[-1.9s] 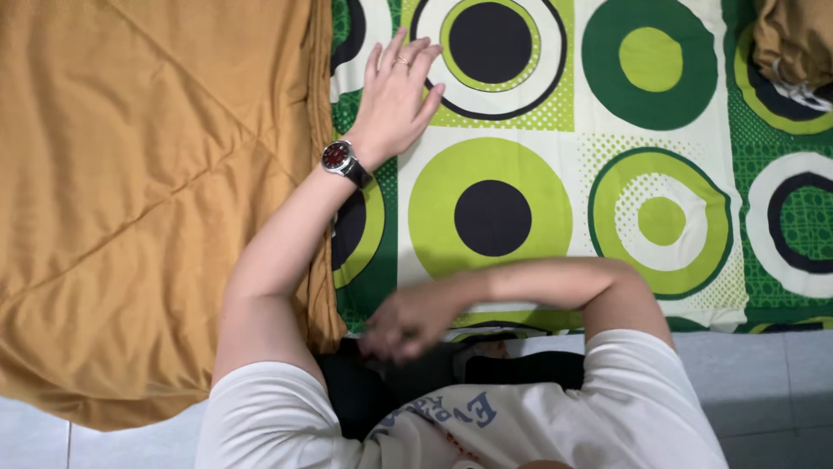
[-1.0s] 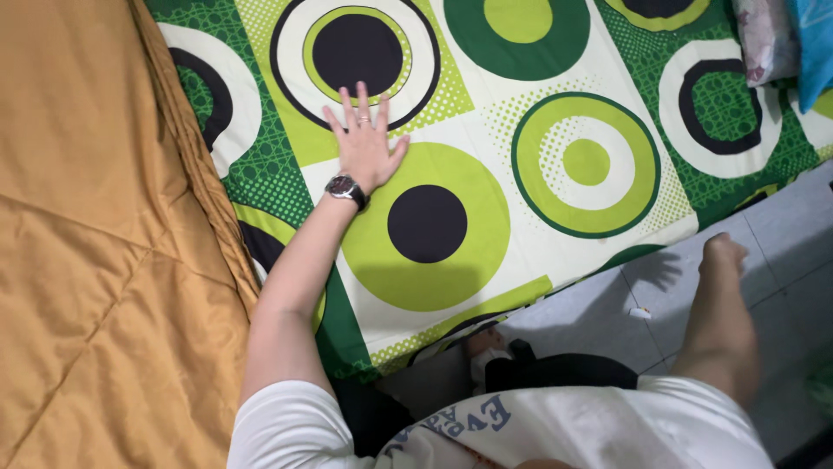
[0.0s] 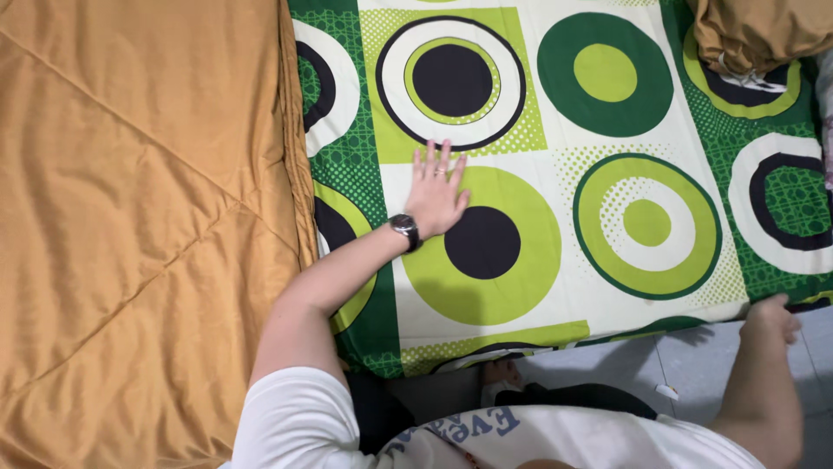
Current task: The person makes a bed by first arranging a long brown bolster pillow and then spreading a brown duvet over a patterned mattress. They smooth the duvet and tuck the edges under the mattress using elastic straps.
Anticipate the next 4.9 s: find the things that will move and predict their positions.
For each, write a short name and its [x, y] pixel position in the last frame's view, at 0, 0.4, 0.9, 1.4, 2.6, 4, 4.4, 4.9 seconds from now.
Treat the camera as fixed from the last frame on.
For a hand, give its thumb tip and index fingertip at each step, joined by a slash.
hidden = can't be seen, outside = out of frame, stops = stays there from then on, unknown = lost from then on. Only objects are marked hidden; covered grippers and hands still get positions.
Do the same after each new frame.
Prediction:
brown duvet: [146, 221] [146, 221] [146, 221] [146, 221] [146, 221] outside [38, 283] outside
green circle-patterned bed sheet: [549, 163] [541, 169] [537, 182] [533, 187] [448, 193] [412, 184] stops
left hand: [471, 190]/[465, 151] [506, 337]/[523, 303] [489, 362]/[474, 355] [461, 327]/[441, 326] [331, 283]/[314, 259] [102, 127]/[89, 113] [231, 208]/[206, 204] [171, 191]/[174, 187]
right hand: [721, 280]/[731, 289] [690, 284]/[667, 285] [671, 306]/[655, 303] [625, 306]/[618, 304] [366, 240]/[366, 220] [356, 278]/[319, 245] [348, 254]/[324, 238] [313, 270]/[276, 257]

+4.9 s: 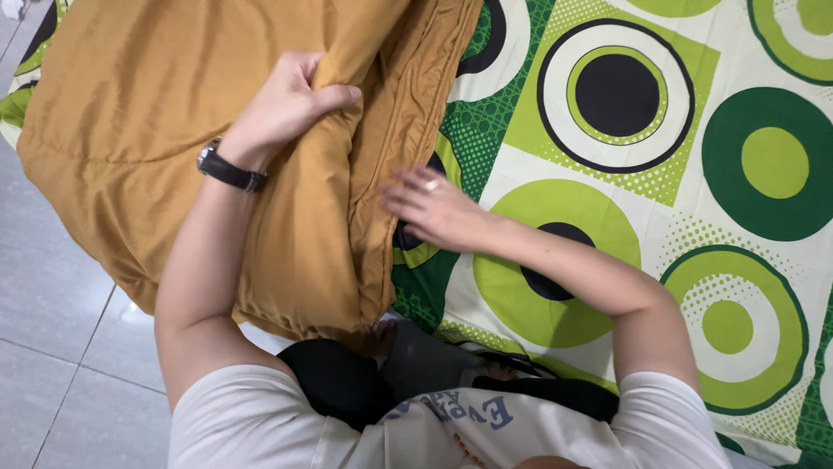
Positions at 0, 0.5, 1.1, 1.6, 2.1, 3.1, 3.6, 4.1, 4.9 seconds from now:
brown duvet: [228, 130] [244, 137] [264, 137] [263, 128] [277, 123] [292, 131] [299, 127] [314, 130] [292, 143]
left hand: [358, 96]/[359, 94] [394, 184]/[392, 157] [384, 186]/[379, 182] [387, 200]/[375, 180] [361, 248]/[356, 240] [104, 147]/[90, 141] [68, 157]/[126, 160] [152, 180]/[156, 163] [94, 150]/[51, 125]
right hand: [409, 232]/[387, 203] [401, 226]/[385, 212] [439, 100]/[437, 107] [440, 68]/[440, 74] [445, 115]/[449, 124] [423, 166]/[422, 168] [438, 146]/[434, 143] [423, 153]/[398, 161] [387, 234]/[378, 222]

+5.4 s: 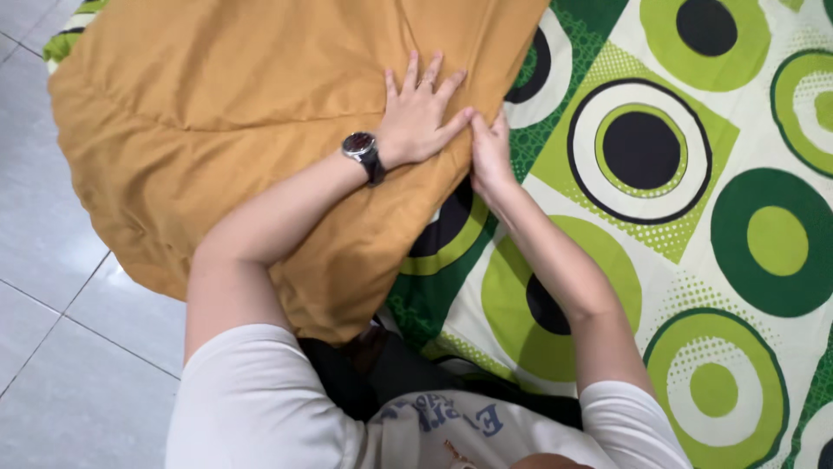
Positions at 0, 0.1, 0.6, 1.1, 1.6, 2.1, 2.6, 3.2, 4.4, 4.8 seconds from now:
brown duvet: [280, 124] [278, 128] [266, 129] [279, 132] [279, 132] [279, 132] [279, 132] [267, 150] [232, 161] [249, 157]
green circle-patterned bed sheet: [670, 254] [670, 254] [670, 254] [670, 254] [670, 254] [670, 254] [670, 254] [670, 254] [574, 263] [600, 270]
left hand: [467, 122]/[456, 78] [462, 181]/[453, 125] [426, 212]/[414, 214] [444, 109]/[449, 57] [358, 169]/[359, 128] [385, 286]/[408, 226] [360, 263]/[392, 220] [287, 170]/[294, 178] [207, 147]/[200, 91] [287, 191]/[281, 118]
right hand: [468, 120]/[470, 101] [457, 137]/[457, 116] [490, 69]/[487, 85] [467, 81]/[492, 45] [378, 237]/[353, 201] [361, 140]/[364, 96] [361, 140]/[365, 98] [363, 164]/[354, 157] [295, 211]/[291, 190] [325, 288]/[301, 264]

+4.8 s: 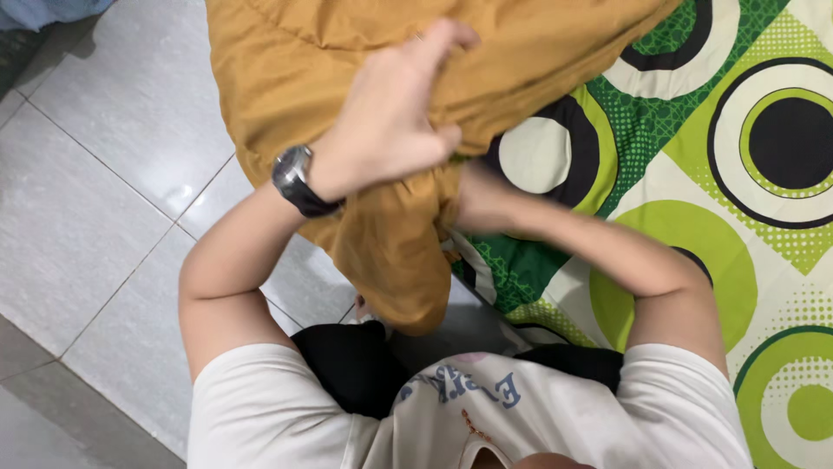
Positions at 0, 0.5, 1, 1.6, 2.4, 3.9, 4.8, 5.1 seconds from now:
brown duvet: [397, 91] [408, 112] [398, 97] [384, 87] [351, 88] [373, 93] stops
green circle-patterned bed sheet: [729, 241] [729, 241] [729, 241] [729, 241] [729, 241] [788, 269] [718, 317] [727, 308]
left hand: [448, 122]/[469, 37] [454, 216]/[488, 162] [446, 162]/[481, 103] [459, 223]/[509, 172] [454, 237]/[508, 181] [533, 287]/[522, 253] [626, 382]/[611, 365] [638, 379]/[622, 360]
right hand: [437, 237]/[413, 212] [398, 302]/[393, 293] [444, 265]/[429, 259] [620, 48]/[607, 41] [467, 301]/[448, 262] [487, 298]/[493, 295] outside outside

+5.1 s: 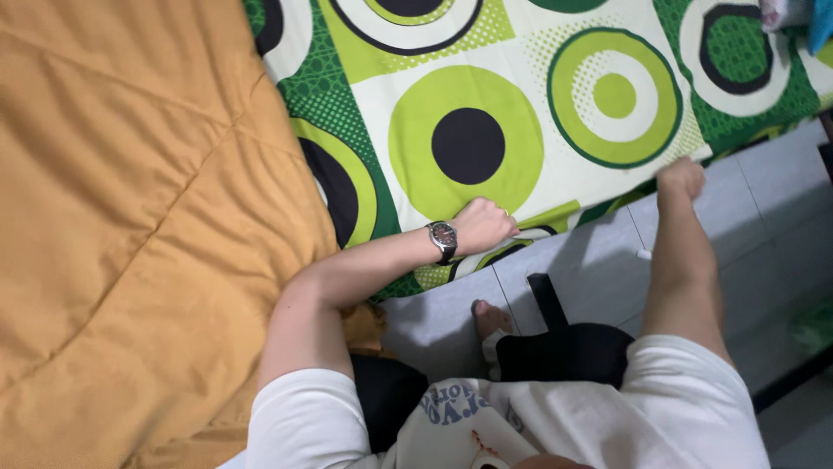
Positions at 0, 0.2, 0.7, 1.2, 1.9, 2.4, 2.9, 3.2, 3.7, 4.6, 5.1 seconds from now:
green circle-patterned bed sheet: [527, 98] [526, 84] [538, 61] [539, 58] [502, 71] [449, 114] [460, 63] stops
left hand: [515, 235]/[496, 232] [502, 237]/[494, 235] [509, 245]/[500, 241] [502, 249]/[493, 242] [452, 269]/[445, 267] [406, 275]/[405, 265] [411, 314]/[419, 289] [446, 178]/[456, 168] [366, 106]/[348, 63] [441, 224]/[449, 182] [272, 79]/[243, 30]
right hand: [689, 154]/[683, 171] [692, 152]/[690, 171] [649, 172]/[617, 180] [664, 179]/[640, 166] [591, 179]/[575, 178] [485, 226]/[474, 228] [465, 262]/[475, 267] [481, 223]/[470, 230] [452, 327]/[441, 319] [372, 91]/[360, 57] [346, 85]/[330, 58]

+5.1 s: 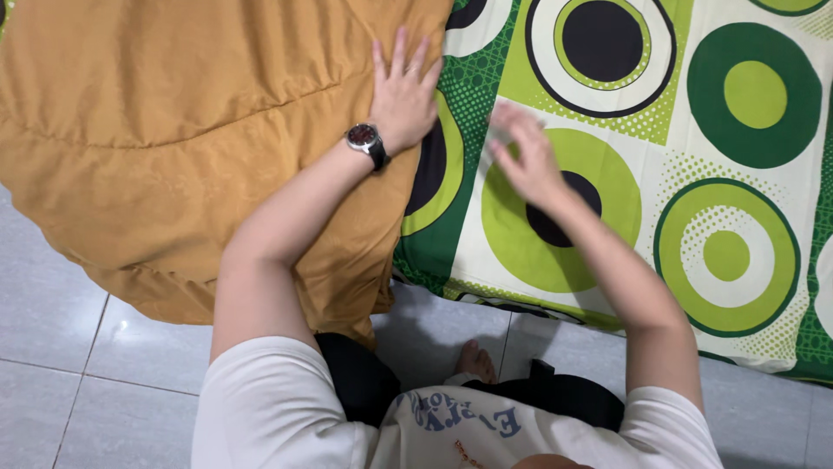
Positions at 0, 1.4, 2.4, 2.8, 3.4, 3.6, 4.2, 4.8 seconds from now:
brown duvet: [221, 137] [302, 113] [272, 119] [275, 112] [295, 94] [289, 91] [267, 99] [272, 116]
left hand: [440, 108]/[446, 66] [88, 25]/[103, 54] [63, 80]/[83, 93] [100, 143]/[120, 139] [123, 120]/[144, 112] [95, 99]/[118, 89] [63, 129]/[77, 148] [240, 66]/[222, 20]
right hand: [492, 145]/[492, 121] [443, 107]/[454, 102] [423, 152]/[428, 144] [385, 171]/[385, 170] [386, 188]/[388, 162] [389, 183]/[389, 160] [371, 206]/[372, 181] [381, 67]/[386, 15]

